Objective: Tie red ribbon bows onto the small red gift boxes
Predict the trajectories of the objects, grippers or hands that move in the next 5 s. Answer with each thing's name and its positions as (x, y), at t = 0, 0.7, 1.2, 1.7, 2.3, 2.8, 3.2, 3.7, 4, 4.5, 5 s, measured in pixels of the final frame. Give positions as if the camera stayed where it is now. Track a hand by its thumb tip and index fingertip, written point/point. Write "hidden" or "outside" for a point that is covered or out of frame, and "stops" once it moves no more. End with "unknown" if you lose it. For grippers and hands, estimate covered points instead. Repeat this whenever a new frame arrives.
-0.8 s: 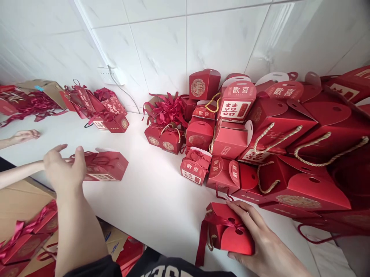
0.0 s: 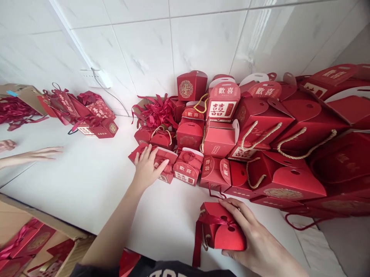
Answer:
small red gift box with satin ribbon: (223, 226) (216, 209) (216, 208) (217, 207) (214, 211) (217, 211) (214, 213) (219, 215) (216, 216) (221, 215) (214, 216)
red gift box with printed flaps and cord: (154, 162) (163, 153) stops
left hand: (164, 160)/(157, 148) (174, 171)/(175, 165) (197, 187)/(193, 187) (207, 198)/(196, 207) (192, 218)/(192, 221) (221, 203)/(219, 208) (219, 210)/(219, 208) (220, 214)/(219, 208) (220, 216)/(214, 208) (213, 215)/(211, 211) (207, 202)/(194, 210)
right hand: (231, 244)/(221, 201) (230, 209)/(228, 189) (236, 206)/(235, 201) (234, 204)/(230, 199) (230, 202)/(227, 198) (235, 204)/(230, 199) (238, 225)/(239, 228) (232, 211)/(226, 207) (223, 210)/(213, 200) (244, 216)/(241, 213) (232, 214)/(239, 225)

